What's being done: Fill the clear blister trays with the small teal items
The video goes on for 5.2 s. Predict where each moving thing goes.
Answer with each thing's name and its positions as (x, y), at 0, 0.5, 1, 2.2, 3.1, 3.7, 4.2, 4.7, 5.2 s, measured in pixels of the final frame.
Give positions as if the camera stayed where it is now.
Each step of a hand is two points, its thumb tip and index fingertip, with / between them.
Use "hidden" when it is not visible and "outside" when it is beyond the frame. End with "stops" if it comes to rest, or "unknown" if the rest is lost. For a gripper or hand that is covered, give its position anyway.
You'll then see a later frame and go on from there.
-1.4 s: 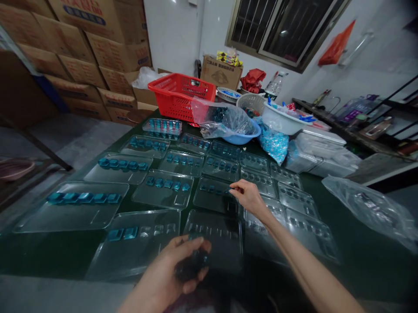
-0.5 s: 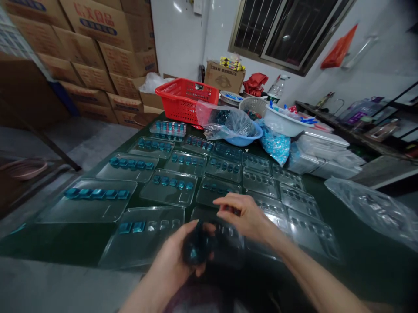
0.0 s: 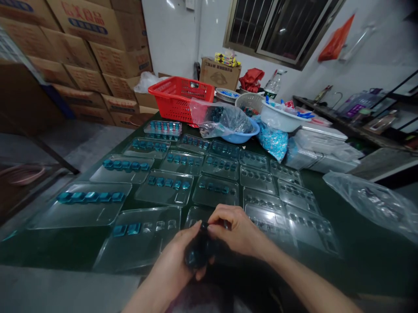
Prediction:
handful of small teal pieces: (199, 251) (204, 249) (205, 254) (206, 240) (199, 245) (196, 258) (188, 257) (189, 261) (189, 266)
small teal piece: (206, 226) (212, 224) (214, 223) (233, 199) (231, 193) stops
small teal piece: hidden hidden hidden hidden hidden hidden (208, 219) (202, 228) (199, 232)
left hand: (201, 223)/(212, 236) (205, 222)/(214, 234) (211, 228)/(214, 225) (209, 223)/(218, 222) (200, 222)/(213, 223) (201, 228)/(211, 235) (194, 231)/(204, 232) (196, 236)/(198, 228) (197, 240)/(196, 243)
right hand: (212, 228)/(211, 231) (220, 220)/(219, 227) (221, 225)/(221, 231) (237, 200)/(233, 198) (225, 218)/(217, 209) (209, 248)/(203, 241) (213, 224)/(207, 215) (207, 233)/(200, 225) (204, 240)/(199, 233)

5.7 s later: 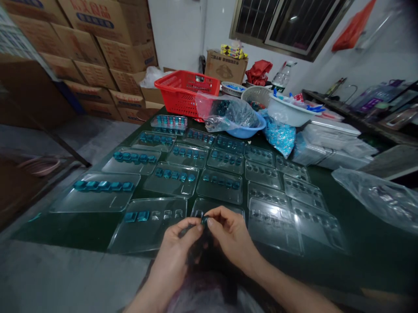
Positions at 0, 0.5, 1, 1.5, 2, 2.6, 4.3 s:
handful of small teal pieces: (196, 249) (198, 271) (149, 257) (151, 251) (159, 253) (164, 250) (181, 239)
small teal piece: (204, 221) (214, 250) (198, 214) (197, 215) (198, 215) (199, 216) hidden
left hand: (203, 227)/(204, 225) (208, 246)/(211, 246) (157, 236)/(161, 232) (157, 230)/(163, 226) (164, 232)/(172, 228) (167, 230)/(178, 223) (190, 231)/(188, 214)
right hand: (210, 221)/(205, 221) (220, 250)/(213, 243) (201, 213)/(199, 213) (199, 211)/(203, 217) (200, 214)/(202, 213) (199, 218)/(199, 213) (195, 223)/(195, 230)

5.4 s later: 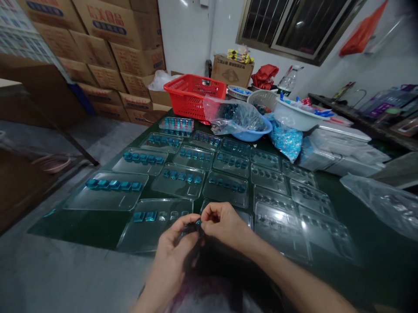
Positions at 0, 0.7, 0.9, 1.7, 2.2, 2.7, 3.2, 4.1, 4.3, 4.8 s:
handful of small teal pieces: (191, 250) (187, 256) (188, 252) (180, 255) (124, 281) (120, 269) (136, 268) (149, 266) (149, 268) (132, 288)
small teal piece: (198, 223) (197, 224) (195, 230) (191, 235) (166, 215) (160, 217) stops
small teal piece: hidden hidden hidden hidden hidden hidden hidden (173, 244) (176, 241) (216, 194)
left hand: (199, 231)/(200, 218) (196, 232)/(197, 223) (200, 238)/(199, 232) (187, 229)/(193, 232) (137, 251)/(147, 246) (124, 241)/(144, 231) (142, 240)/(157, 235) (165, 249)/(162, 242) (165, 252)/(156, 251) (149, 273)/(143, 269)
right hand: (206, 229)/(203, 226) (203, 224)/(203, 226) (202, 231)/(201, 231) (198, 241)/(186, 230) (170, 218)/(167, 214) (160, 218)/(166, 222) (156, 259)/(154, 262) (183, 241)/(178, 245) (187, 237)/(181, 241) (213, 198)/(210, 194)

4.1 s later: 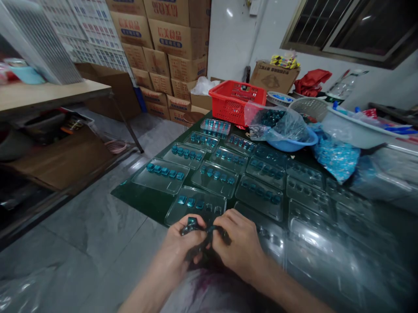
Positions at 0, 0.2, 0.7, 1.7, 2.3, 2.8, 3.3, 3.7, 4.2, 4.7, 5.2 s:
handful of small teal pieces: (194, 242) (195, 243) (185, 254) (201, 246) (206, 249) (211, 255) (202, 255) (200, 254) (191, 251) (182, 245) (201, 248)
small teal piece: (212, 230) (214, 228) (256, 195) (217, 230) (221, 232) (227, 239) (223, 241) (221, 239) (215, 228) (207, 206) (208, 206)
left hand: (207, 232)/(204, 225) (207, 235)/(200, 231) (197, 247)/(193, 242) (210, 228)/(209, 227) (221, 231)/(219, 227) (225, 239)/(222, 238) (213, 237)/(209, 232) (212, 238)/(210, 236) (201, 232)/(203, 231) (191, 220)/(197, 224) (215, 250)/(218, 238)
right hand: (220, 230)/(215, 233) (225, 228)/(219, 230) (253, 198)/(249, 194) (227, 239)/(220, 240) (224, 240)/(226, 237) (235, 236)/(236, 240) (236, 231)/(235, 220) (229, 236)/(230, 224) (222, 232)/(216, 223) (209, 208)/(209, 209) (215, 220)/(204, 216)

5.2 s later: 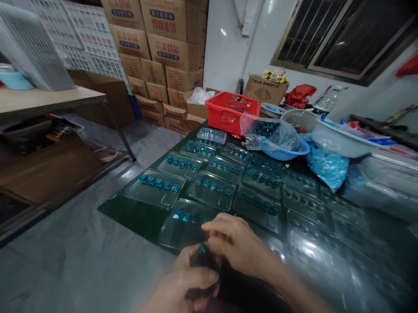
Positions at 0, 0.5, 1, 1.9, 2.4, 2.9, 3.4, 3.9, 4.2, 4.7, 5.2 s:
handful of small teal pieces: (201, 271) (219, 279) (214, 275) (216, 300) (211, 279) (226, 293) (212, 276) (191, 269) (187, 265) (202, 261) (221, 267)
small teal piece: hidden (227, 254) (228, 241) (237, 275) (257, 260) (240, 261) (248, 234) (223, 224) (216, 222) stops
left hand: (217, 273)/(219, 258) (233, 266)/(234, 247) (223, 246)/(224, 239) (231, 268)/(228, 271) (222, 252)/(229, 238) (238, 261)/(237, 267) (221, 252)/(218, 254) (199, 245)/(198, 240) (195, 242)/(197, 240) (205, 240)/(212, 233) (233, 258)/(233, 243)
right hand: (216, 237)/(203, 233) (236, 257)/(230, 253) (236, 243)/(235, 240) (237, 287)/(244, 285) (265, 264)/(267, 274) (245, 252)/(243, 265) (244, 252)/(239, 239) (226, 231)/(221, 225) (217, 224)/(218, 225) (223, 233)/(220, 229) (238, 259)/(239, 265)

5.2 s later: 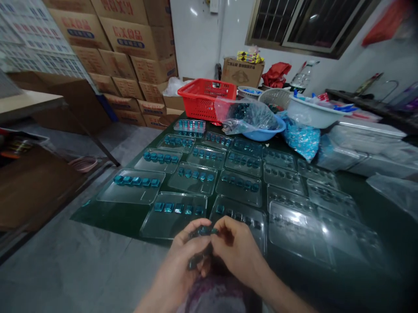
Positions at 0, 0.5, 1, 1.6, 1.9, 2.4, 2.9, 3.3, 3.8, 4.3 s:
handful of small teal pieces: (198, 248) (201, 251) (183, 239) (211, 258) (215, 256) (210, 247) (203, 242) (205, 243) (208, 241) (213, 248)
small teal piece: (214, 231) (231, 232) (246, 229) (230, 242) (233, 241) (229, 239) (230, 209) (228, 211) (232, 211) (232, 211)
small teal piece: hidden hidden hidden hidden hidden hidden (214, 231) (218, 227) (228, 236) (235, 245)
left hand: (209, 237)/(210, 225) (218, 241)/(213, 239) (193, 233)/(187, 229) (227, 253)/(219, 255) (227, 244)/(223, 246) (218, 231)/(216, 234) (212, 225)/(210, 233) (212, 225)/(211, 230) (223, 236)/(226, 240) (236, 244)/(234, 258)
right hand: (215, 237)/(217, 243) (232, 239)/(236, 241) (255, 226)/(257, 233) (234, 234)/(237, 246) (241, 251)/(233, 235) (238, 249)/(230, 239) (232, 212)/(232, 212) (231, 212)/(229, 209) (234, 238)/(232, 240) (236, 253)/(238, 249)

